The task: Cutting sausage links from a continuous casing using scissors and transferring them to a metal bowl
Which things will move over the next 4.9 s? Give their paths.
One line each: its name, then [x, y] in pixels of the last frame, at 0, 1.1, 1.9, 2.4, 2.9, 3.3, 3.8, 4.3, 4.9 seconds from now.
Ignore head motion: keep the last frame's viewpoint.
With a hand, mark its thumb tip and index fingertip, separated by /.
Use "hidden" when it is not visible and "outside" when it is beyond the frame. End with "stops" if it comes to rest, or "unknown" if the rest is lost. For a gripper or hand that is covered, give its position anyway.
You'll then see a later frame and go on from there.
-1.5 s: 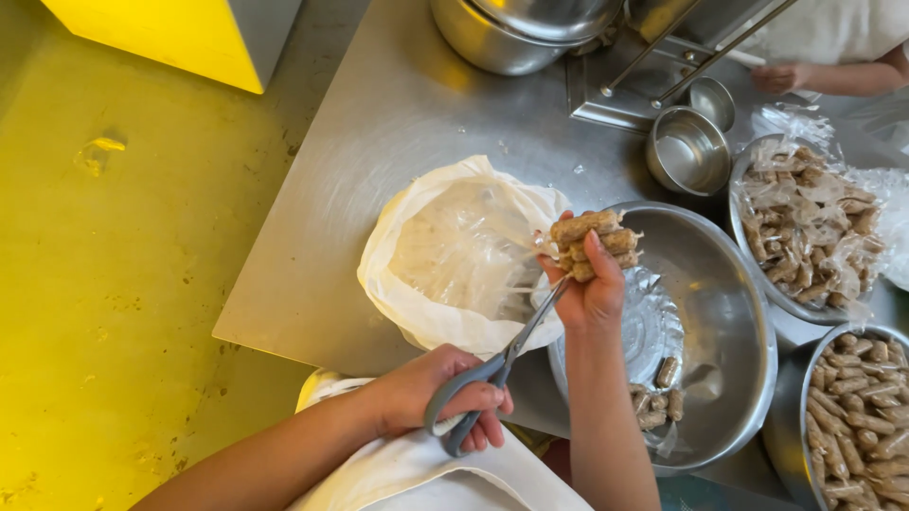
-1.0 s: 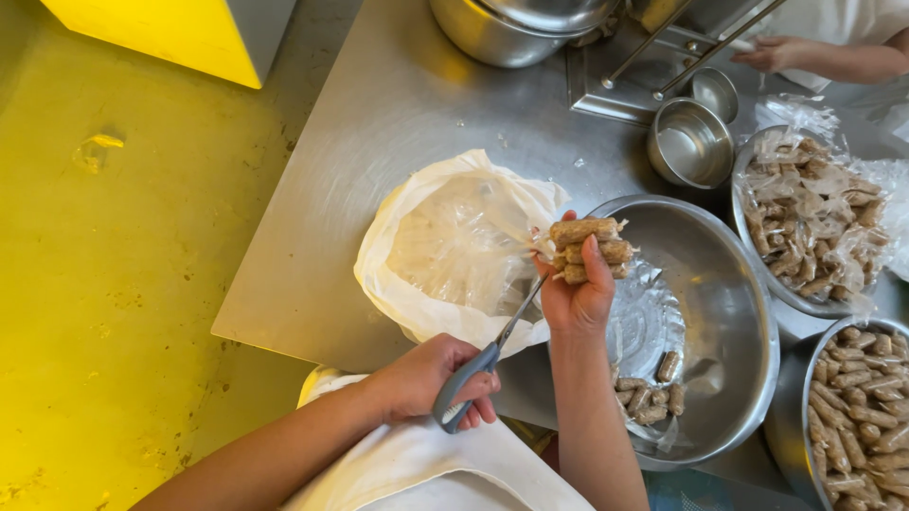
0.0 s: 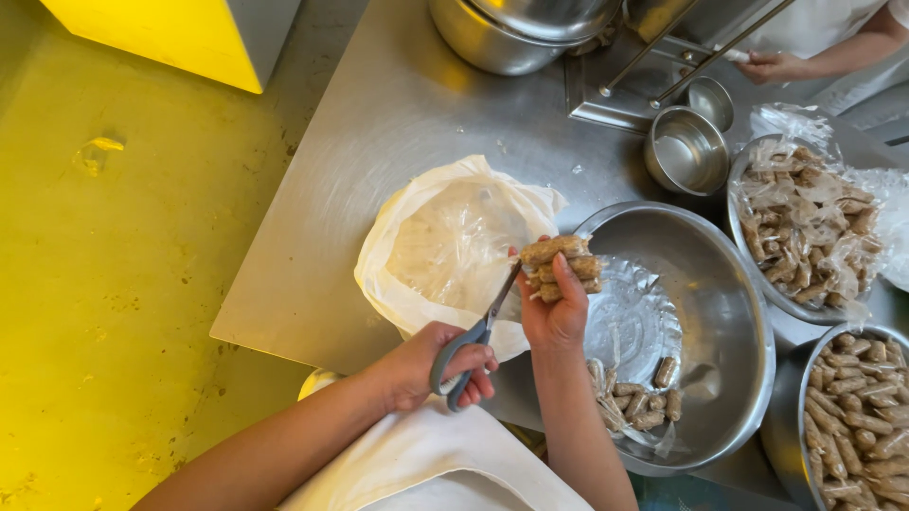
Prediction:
grey-handled scissors: [481, 331] [471, 317] [531, 332] [568, 341] [552, 341] [551, 344] stops
bunch of sausage links: [560, 267] [767, 424] hidden hidden hidden hidden hidden hidden hidden
bunch of sausage links: hidden hidden hidden hidden hidden [642, 381] [643, 393] [703, 338] [631, 392]
left hand: [494, 354]/[491, 372] [475, 335]/[474, 355] unknown
right hand: [557, 257]/[564, 244] [789, 415]/[782, 425] [899, 390]/outside [725, 359]/[726, 367] [727, 334]/[742, 326] [646, 381]/[651, 377] [657, 405]/[638, 382] [678, 346]/[682, 343] [638, 419]/[625, 381]

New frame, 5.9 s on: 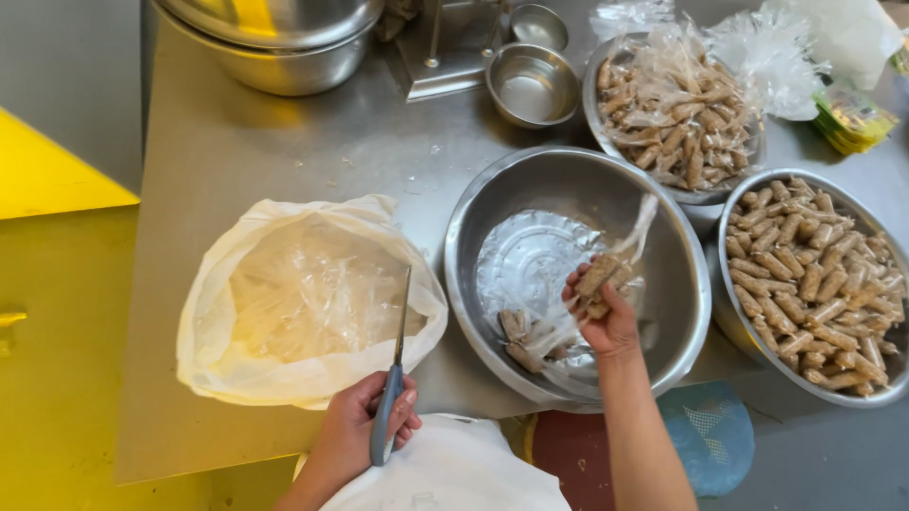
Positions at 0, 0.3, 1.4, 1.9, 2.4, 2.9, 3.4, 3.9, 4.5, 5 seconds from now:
grey-handled scissors: [395, 369] [392, 375] [316, 407] [325, 401] [317, 402] [309, 393] [330, 402] [333, 395] [332, 384] [330, 392]
bunch of sausage links: [599, 284] [481, 280] [401, 300] [382, 293] [378, 308] [376, 320] [401, 234] [399, 252] [392, 264] [408, 269]
left hand: [414, 395]/[415, 396] [393, 417]/[389, 409] [313, 446]/[305, 444] [328, 443]/[318, 434] [321, 442]/[322, 446] [316, 424]/[320, 433] [334, 439]/[349, 455] [340, 431]/[355, 443] [344, 408]/[353, 425] [343, 423]/[353, 437]
right hand: [601, 287]/[592, 261] [461, 305]/[471, 265] [408, 322]/[399, 286] [390, 303]/[385, 283] [394, 308]/[385, 297] [393, 312]/[384, 307] [392, 232]/[394, 212] [387, 253]/[399, 232] [381, 262]/[388, 241] [397, 266]/[408, 251]

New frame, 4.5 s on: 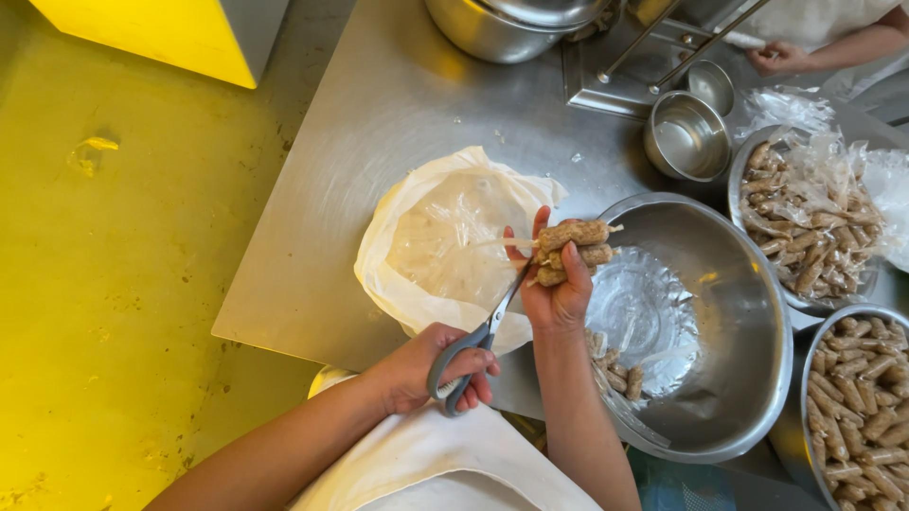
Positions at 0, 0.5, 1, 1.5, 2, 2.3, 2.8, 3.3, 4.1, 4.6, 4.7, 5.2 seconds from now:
grey-handled scissors: [486, 332] [476, 338] [458, 327] [462, 315] [511, 307] [528, 307] [544, 317] [521, 315] [503, 315] [507, 316] [504, 315] [500, 321]
bunch of sausage links: [572, 250] [561, 259] [543, 262] [787, 386] hidden hidden hidden hidden hidden hidden hidden hidden
bunch of sausage links: [615, 370] [615, 370] [615, 370] [615, 370] [615, 370] [615, 370] [614, 363] [608, 354] [621, 361] [681, 361] [739, 344] [613, 338]
left hand: [493, 357]/[491, 375] [483, 370]/[483, 385] [468, 347]/[471, 366] [470, 332]/[469, 350] [533, 329]/[533, 336] [539, 335]/[538, 338] [556, 339]/[551, 348] [533, 340]/[529, 347] [513, 341]/[510, 344] [517, 344]/[514, 347] [514, 344]/[511, 347] [510, 350]/[506, 351]
right hand: [566, 245]/[574, 229] [554, 252]/[565, 242] [526, 258]/[542, 248] [790, 370]/[794, 386] [870, 408]/[905, 439] [872, 395]/outside [623, 374]/[627, 379] [565, 344]/[576, 331] [616, 383]/[624, 356] [648, 374]/[641, 359] [681, 355]/[680, 337] [592, 351]/[606, 350]

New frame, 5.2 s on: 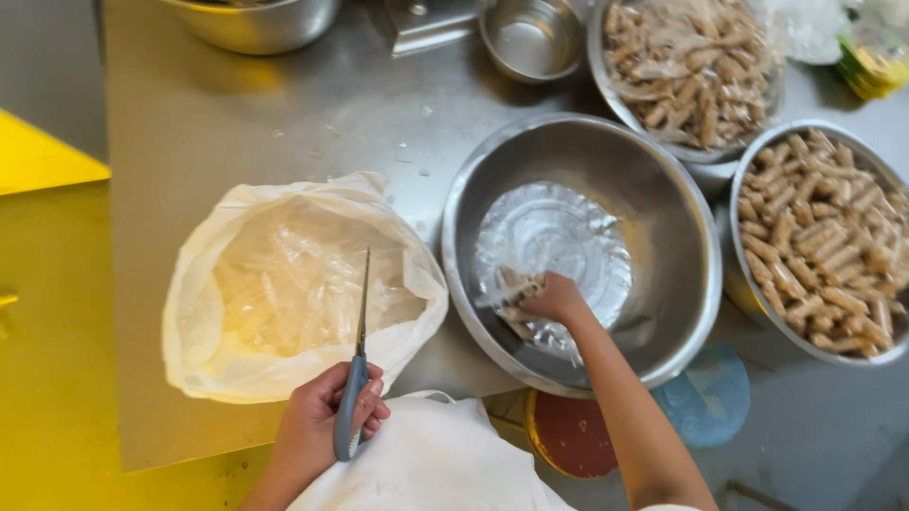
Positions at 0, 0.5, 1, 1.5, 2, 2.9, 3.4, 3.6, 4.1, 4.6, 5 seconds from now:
grey-handled scissors: [359, 358] [326, 374] [318, 396] [310, 396] [309, 390] [317, 413] [309, 404] [315, 397] [318, 405] [315, 408] [294, 427]
bunch of sausage links: [523, 292] [521, 267] [379, 293] [365, 301] [355, 310] [355, 288] [361, 302] [355, 308] [360, 316] [351, 334] [365, 265]
left hand: [378, 384]/[381, 383] [343, 410]/[343, 392] [312, 441]/[305, 451] [307, 444]/[314, 432] [314, 429]/[316, 430] [317, 459]/[323, 448] [312, 443]/[312, 444] [318, 440]/[322, 437] [324, 447]/[326, 449] [322, 448]/[326, 454] [291, 479]/[327, 478]
right hand: [523, 303]/[540, 294] [507, 286]/[520, 259] [400, 307]/[396, 272] [392, 323]/[378, 270] [391, 329]/[372, 288] [388, 300]/[389, 259] [401, 306]/[394, 274] [401, 306]/[387, 280] [407, 308]/[396, 297] [404, 332]/[390, 313] [393, 247]/[396, 218]

